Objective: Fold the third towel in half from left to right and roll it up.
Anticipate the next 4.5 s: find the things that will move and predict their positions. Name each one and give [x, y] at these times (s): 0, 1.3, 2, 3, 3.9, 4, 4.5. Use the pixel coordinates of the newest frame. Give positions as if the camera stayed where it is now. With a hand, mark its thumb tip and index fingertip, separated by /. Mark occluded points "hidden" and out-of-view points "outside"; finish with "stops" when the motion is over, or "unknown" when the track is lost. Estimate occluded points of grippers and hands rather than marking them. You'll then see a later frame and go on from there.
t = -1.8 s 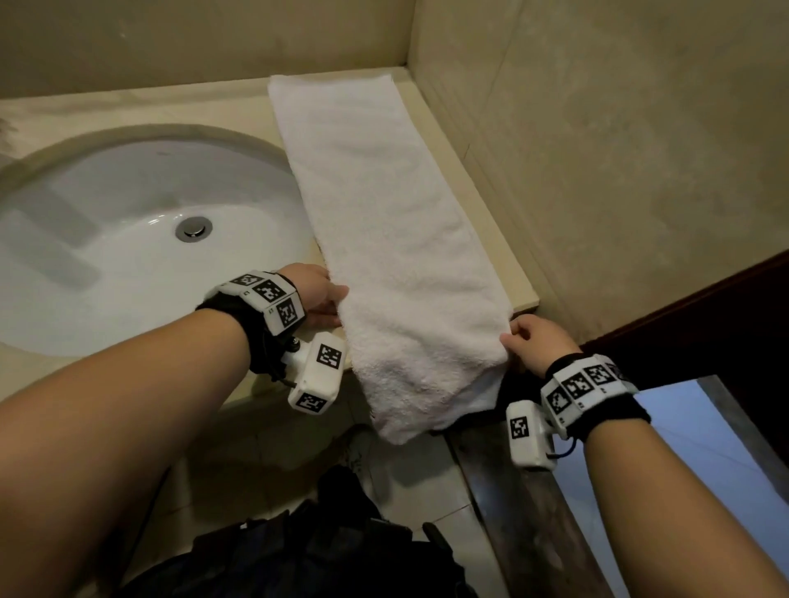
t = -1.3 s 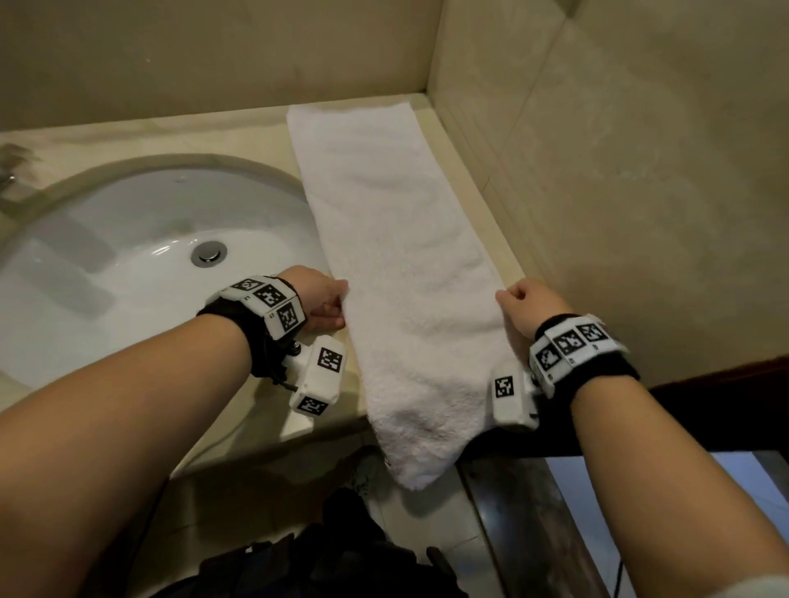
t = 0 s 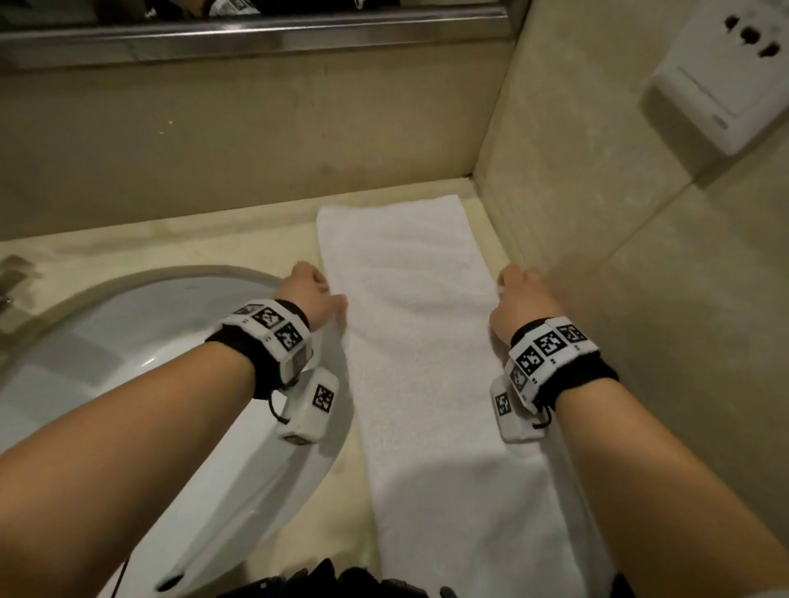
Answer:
white hand towel: [434, 401] [440, 387] [425, 302] [434, 375] [450, 423] [452, 422] [445, 425]
left hand: [342, 296]/[329, 290] [344, 294]/[343, 289] [325, 181]/[318, 187] outside/[444, 559] [449, 596]/[451, 552] [438, 580]/[432, 555] [371, 570]/[351, 597]
right hand: [505, 307]/[504, 285] [471, 260]/[475, 258] [444, 143]/[454, 140] [506, 570]/[502, 561] outside/[476, 550] outside/[488, 539] [563, 554]/[558, 539]

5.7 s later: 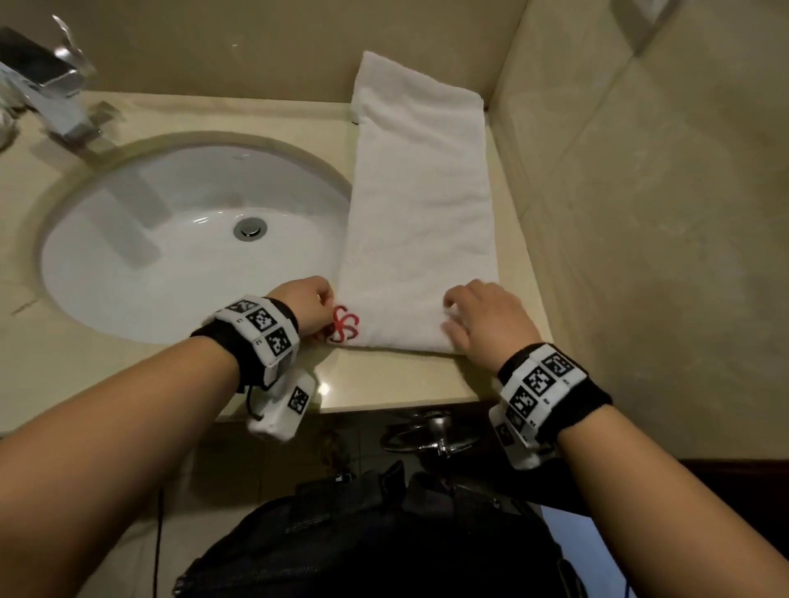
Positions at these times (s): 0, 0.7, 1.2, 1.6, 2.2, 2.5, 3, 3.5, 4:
white hand towel: [419, 216] [413, 190] [412, 189] [415, 164] [415, 169] [406, 208] [420, 223] [417, 225] [415, 209]
left hand: [330, 311]/[333, 311] [351, 276]/[361, 266] [375, 258]/[374, 252] [364, 223]/[367, 216] [365, 232]/[378, 211] [374, 241]/[381, 241] [379, 274]/[394, 246] [380, 268]/[396, 214] [383, 231]/[394, 203]
right hand: [446, 324]/[448, 303] [433, 307]/[431, 281] [431, 283]/[432, 266] [437, 234]/[439, 233] [437, 227]/[439, 224] [422, 277]/[431, 248] [428, 282]/[436, 257] [435, 239]/[446, 230] [433, 221]/[449, 224]

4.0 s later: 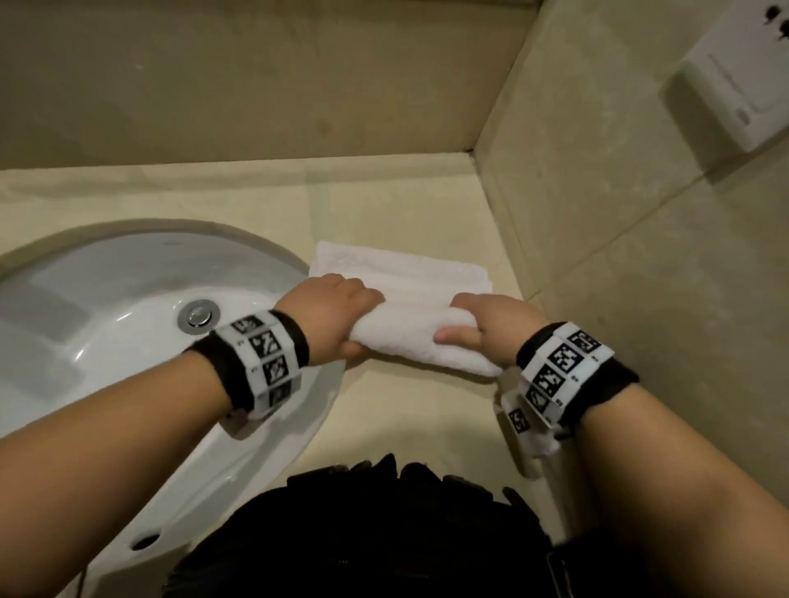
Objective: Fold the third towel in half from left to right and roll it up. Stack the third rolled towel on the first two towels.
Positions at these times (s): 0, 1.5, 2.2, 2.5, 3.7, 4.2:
white hand towel: [408, 314] [389, 298] [392, 290] [388, 284] [252, 403] outside
left hand: [372, 350]/[380, 305] [381, 299]/[374, 242] [363, 327]/[380, 244] [353, 304]/[361, 273] [223, 434]/[233, 337] outside
right hand: [432, 334]/[449, 325] [396, 298]/[405, 246] [419, 293]/[418, 267] [434, 306]/[431, 230] [354, 434]/[347, 355] outside

